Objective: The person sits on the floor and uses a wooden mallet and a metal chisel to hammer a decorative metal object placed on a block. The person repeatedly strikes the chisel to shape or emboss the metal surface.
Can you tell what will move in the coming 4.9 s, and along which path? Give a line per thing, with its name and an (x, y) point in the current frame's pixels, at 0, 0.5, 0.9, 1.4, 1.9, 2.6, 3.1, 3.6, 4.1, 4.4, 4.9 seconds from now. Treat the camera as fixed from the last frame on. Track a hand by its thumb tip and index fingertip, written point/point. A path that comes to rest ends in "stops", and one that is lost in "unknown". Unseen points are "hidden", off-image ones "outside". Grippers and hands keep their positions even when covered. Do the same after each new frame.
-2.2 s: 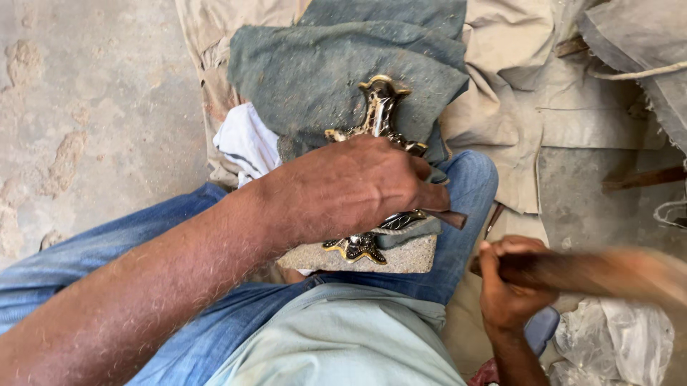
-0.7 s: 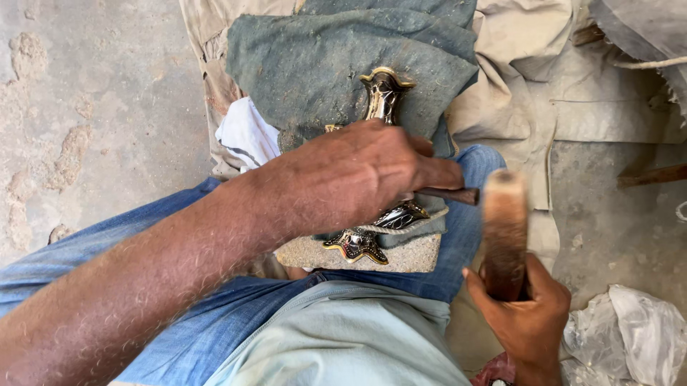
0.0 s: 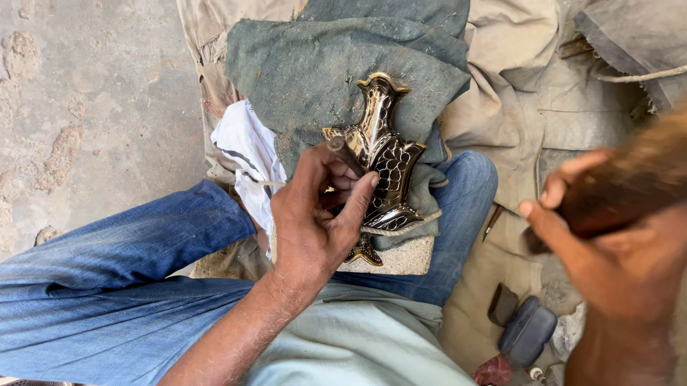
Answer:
wooden mallet stick: (623, 188) (432, 102) (493, 113) (509, 216) (564, 266) (576, 261) (508, 152) (500, 88) (421, 116) (519, 78) (592, 234)
metal chisel: (351, 160) (360, 158) (402, 153) (440, 193) (445, 194) (457, 197) (416, 153) (350, 161) (363, 162) (402, 158) (444, 183)
left hand: (372, 179)/(349, 152) (378, 178)/(355, 146) (396, 189)/(399, 141) (411, 196)/(452, 178) (418, 185)/(472, 185) (428, 178)/(478, 185) (412, 180)/(427, 132) (378, 176)/(348, 156) (383, 183)/(363, 154) (402, 186)/(402, 143) (422, 200)/(460, 169)
right hand: (532, 208)/(567, 172) (532, 110)/(488, 50) (545, 160)/(535, 109) (513, 236)/(529, 229) (477, 261)/(506, 255) (499, 242)/(531, 230) (540, 203)/(558, 180) (565, 153)/(585, 112) (541, 160)/(508, 83) (534, 150)/(539, 101) (519, 221)/(536, 215)

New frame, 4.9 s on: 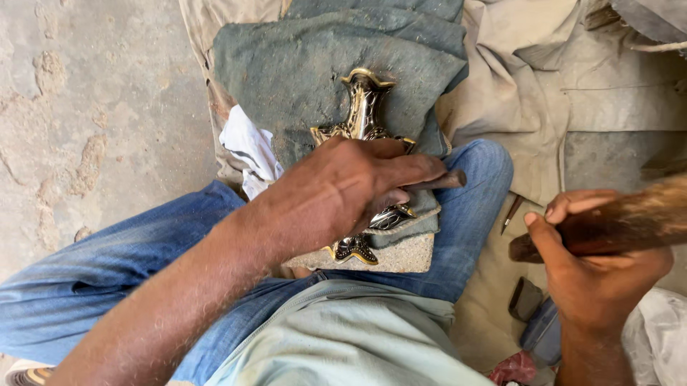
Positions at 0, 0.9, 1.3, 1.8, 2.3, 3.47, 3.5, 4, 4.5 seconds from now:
wooden mallet stick: (612, 227) (529, 232) (536, 236) (527, 201) (498, 165) (475, 83) (544, 62) (602, 154) (532, 244)
metal chisel: (429, 182) (424, 168) (446, 189) (440, 185) (407, 156) (386, 153) (390, 150) (437, 166) (450, 188)
left hand: (408, 201)/(446, 166) (419, 184)/(445, 149) (429, 184)/(462, 179) (398, 176)/(458, 160) (392, 182)/(408, 138) (394, 179)/(384, 134) (395, 180)/(387, 132) (411, 187)/(445, 149) (439, 170)/(465, 173)
right hand: (529, 216)/(546, 208) (491, 247)/(515, 215) (459, 270)/(483, 254) (490, 248)/(509, 238) (513, 222)/(532, 201) (568, 147)/(561, 85) (562, 145)/(570, 82) (533, 215)/(555, 186) (465, 269)/(485, 253)

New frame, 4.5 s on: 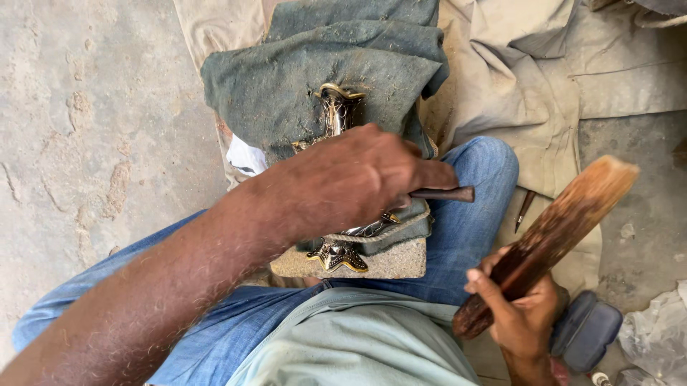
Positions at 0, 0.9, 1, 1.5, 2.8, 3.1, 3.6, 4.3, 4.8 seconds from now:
wooden mallet stick: (547, 244) (586, 206) (516, 186) (541, 199) (541, 236) (591, 274) (516, 235) (566, 246) (557, 280)
metal chisel: (436, 194) (428, 181) (416, 171) (383, 120) (442, 196) (430, 177) (437, 196) (435, 179) (445, 204)
left hand: (421, 176)/(452, 176) (387, 184)/(440, 160) (389, 196)/(421, 152) (384, 170)/(392, 121) (428, 177)/(460, 182) (419, 190)/(455, 162) (429, 184)/(470, 180) (417, 164)/(457, 159) (426, 176)/(474, 197)
right hand: (475, 274)/(495, 256) (496, 254)/(515, 236) (515, 236)/(537, 222) (492, 242)/(507, 223) (488, 265)/(505, 263) (502, 260)/(520, 254) (487, 268)/(508, 263) (488, 278)/(513, 263) (466, 279)/(490, 272)

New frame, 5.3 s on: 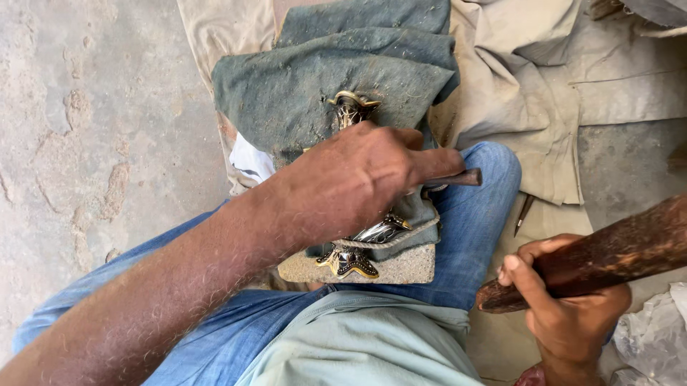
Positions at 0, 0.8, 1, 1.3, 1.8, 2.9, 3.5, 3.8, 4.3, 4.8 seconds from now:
wooden mallet stick: (596, 257) (560, 218) (575, 253) (484, 249) (495, 219) (501, 217) (500, 224) (543, 242) (578, 284) (530, 251)
metal chisel: (445, 179) (442, 179) (462, 194) (455, 219) (290, 223) (329, 263) (422, 155) (476, 167) (477, 191) (467, 196)
left hand: (420, 164)/(466, 154) (419, 177)/(459, 152) (427, 167)/(475, 176) (439, 186)/(474, 192) (310, 244)/(303, 220) (341, 279)/(336, 265) (416, 175)/(441, 143) (441, 150)/(496, 154) (444, 169)/(505, 178) (469, 168)/(486, 187)
right hand: (508, 255)/(520, 256) (513, 264)/(534, 251) (492, 268)/(514, 261) (452, 268)/(472, 256) (470, 233)/(476, 219) (481, 227)/(485, 214) (471, 236)/(483, 219) (472, 267)/(495, 245) (478, 274)/(503, 268) (484, 266)/(496, 276)

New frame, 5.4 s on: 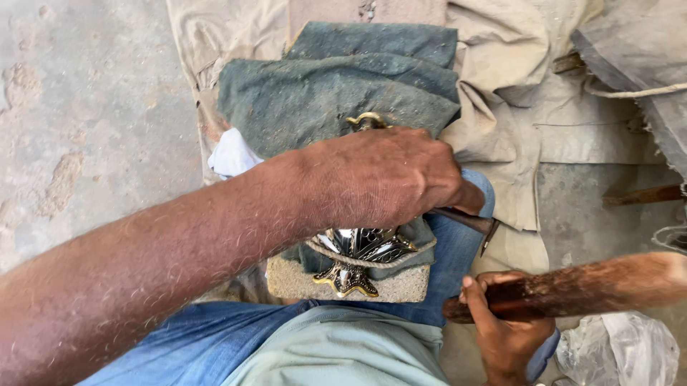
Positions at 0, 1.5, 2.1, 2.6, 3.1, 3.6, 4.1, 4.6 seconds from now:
wooden mallet stick: (569, 289) (467, 258) (569, 229) (471, 194) (502, 208) (497, 269) (511, 272) (500, 241)
metal chisel: (462, 218) (360, 209) (363, 199) (370, 209) (430, 200) (439, 243) (465, 240) (430, 198)
left hand: (450, 192)/(469, 200) (363, 234)/(363, 195) (380, 222)/(359, 200) (382, 220)/(369, 197) (410, 222)/(433, 187) (430, 222)/(456, 233) (424, 214)/(458, 225) (417, 216)/(446, 179)
right hand: (463, 279)/(479, 277) (447, 266)/(453, 249) (488, 284)/(503, 256) (562, 225)/(570, 171) (517, 251)/(533, 229) (456, 272)/(479, 262) (442, 277)/(465, 263) (448, 273)/(467, 245)

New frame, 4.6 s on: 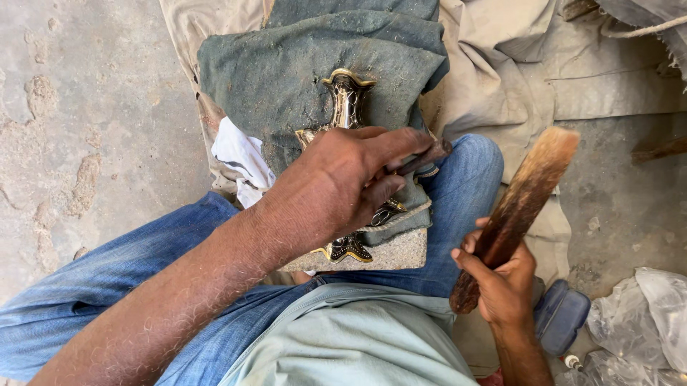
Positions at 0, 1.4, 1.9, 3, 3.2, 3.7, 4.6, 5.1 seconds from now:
wooden mallet stick: (513, 218) (570, 207) (522, 240) (583, 259) (543, 250) (574, 278) (496, 228) (533, 198)
metal chisel: (416, 162) (453, 183) (406, 152) (444, 210) (439, 215) (435, 219) (229, 206) (359, 144)
left hand: (405, 182)/(431, 139) (430, 174)/(463, 168) (400, 186)/(415, 136) (419, 195)/(463, 198) (425, 193)/(465, 204) (427, 197)/(459, 208) (250, 222)/(239, 203) (358, 180)/(357, 133)
right hand: (458, 254)/(478, 224) (504, 238)/(527, 213) (476, 257)/(496, 237) (481, 269)/(513, 251) (483, 268)/(502, 255) (482, 276)/(506, 270) (466, 235)/(480, 219) (492, 241)/(516, 198)

